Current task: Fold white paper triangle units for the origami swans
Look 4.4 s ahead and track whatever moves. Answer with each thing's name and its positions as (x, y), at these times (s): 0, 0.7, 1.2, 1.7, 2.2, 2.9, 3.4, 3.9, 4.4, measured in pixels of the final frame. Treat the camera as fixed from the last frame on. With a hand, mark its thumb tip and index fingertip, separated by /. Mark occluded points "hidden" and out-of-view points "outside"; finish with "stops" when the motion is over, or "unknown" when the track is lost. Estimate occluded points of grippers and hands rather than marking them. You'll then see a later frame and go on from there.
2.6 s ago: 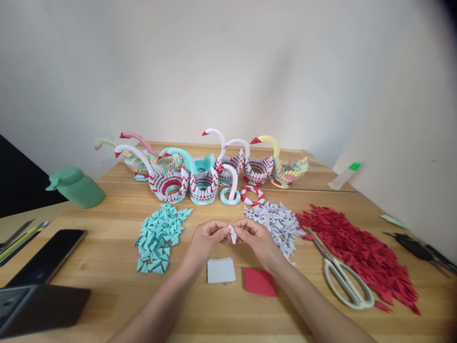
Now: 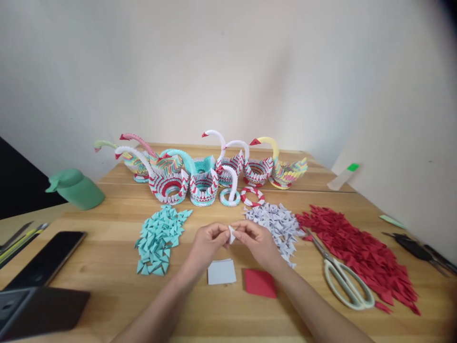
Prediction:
right hand: (234, 231)/(232, 227) (235, 232)/(234, 231) (239, 229)/(239, 232) (239, 229)/(236, 232) (236, 229)/(237, 231) (236, 229)/(237, 234) stops

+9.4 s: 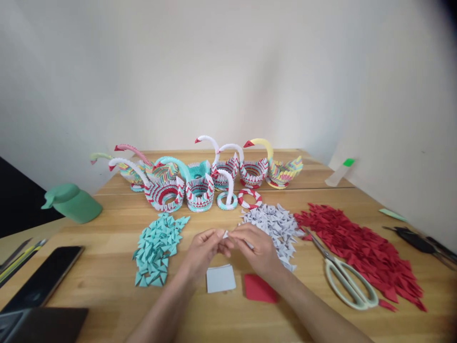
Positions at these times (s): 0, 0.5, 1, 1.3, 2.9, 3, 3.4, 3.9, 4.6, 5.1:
white-handled scissors: (338, 269) (338, 269) (338, 269) (338, 269) hidden hidden (286, 276) (261, 279) (262, 282) (261, 283)
left hand: (226, 232)/(230, 240) (229, 239)/(229, 238) (228, 241)/(230, 239) (228, 239)/(229, 239) (224, 233)/(229, 231) (225, 234)/(229, 231) (222, 233)/(226, 237) stops

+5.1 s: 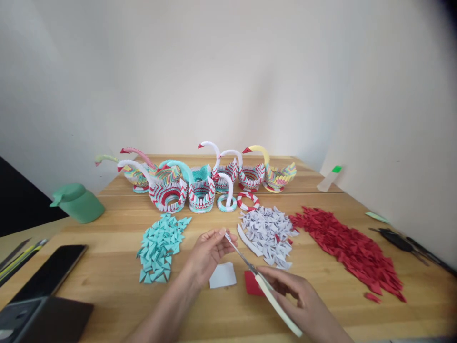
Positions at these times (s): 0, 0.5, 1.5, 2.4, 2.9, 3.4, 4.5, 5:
white-handled scissors: (261, 278) (259, 277) (258, 274) (254, 274) (327, 265) (331, 269) stops
red paper triangle: (290, 242) (290, 242) (290, 242) (290, 242) (290, 242) (294, 245) (302, 253) hidden
left hand: (226, 229)/(229, 234) (225, 228)/(228, 232) (222, 226)/(224, 230) (226, 230)/(230, 233) (223, 229)/(225, 230) (227, 238)/(226, 238) (210, 236)/(210, 237) (210, 236)/(210, 236)
right hand: (266, 285)/(256, 270) (266, 286)/(255, 269) (265, 284)/(254, 269) (262, 284)/(250, 268) (329, 271)/(326, 260) (298, 242)/(290, 245) (308, 257)/(295, 246) (337, 246)/(328, 239)

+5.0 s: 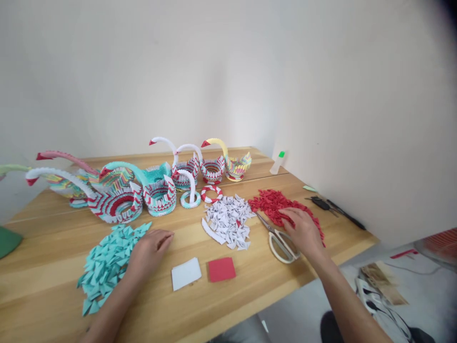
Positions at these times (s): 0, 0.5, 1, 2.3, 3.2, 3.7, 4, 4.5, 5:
white paper sheet: hidden hidden hidden (181, 274) (185, 225) (188, 228) (188, 229) stops
red paper triangle: (239, 224) (237, 221) (257, 211) hidden hidden hidden hidden hidden hidden
left hand: (171, 237)/(173, 237) (170, 236)/(172, 237) (172, 236)/(175, 235) (174, 238)/(179, 237) (180, 230)/(186, 233) (184, 233)/(185, 235) (185, 233)/(186, 234) (185, 233)/(186, 236) (187, 236)/(185, 243)
right hand: (281, 218)/(275, 213) (239, 221)/(239, 223) (261, 209)/(256, 205) (187, 264)/(185, 267) (193, 223)/(194, 227) (195, 227)/(192, 218) (195, 226)/(191, 222) stops

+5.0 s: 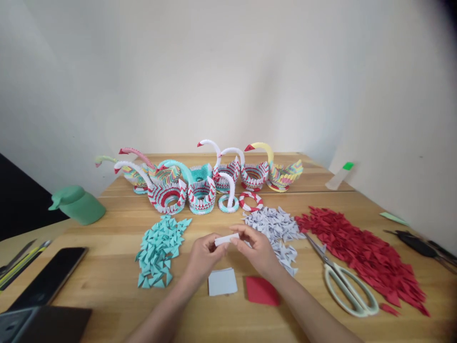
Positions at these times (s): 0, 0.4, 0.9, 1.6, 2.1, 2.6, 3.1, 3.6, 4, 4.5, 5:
left hand: (228, 244)/(225, 251) (227, 242)/(223, 252) (225, 239)/(220, 251) (227, 242)/(222, 253) (226, 241)/(222, 251) (228, 239)/(223, 249) (219, 231)/(217, 241) (221, 233)/(219, 245) (223, 237)/(221, 247) (225, 247)/(225, 259) (226, 245)/(226, 257)
right hand: (235, 239)/(229, 230) (233, 238)/(229, 231) (236, 236)/(238, 235) (237, 235)/(240, 241) (235, 234)/(236, 228) (234, 239)/(231, 228) (234, 240)/(230, 227) (233, 240)/(231, 226) (236, 242)/(229, 240) (235, 241)/(233, 245) (235, 240)/(229, 234)

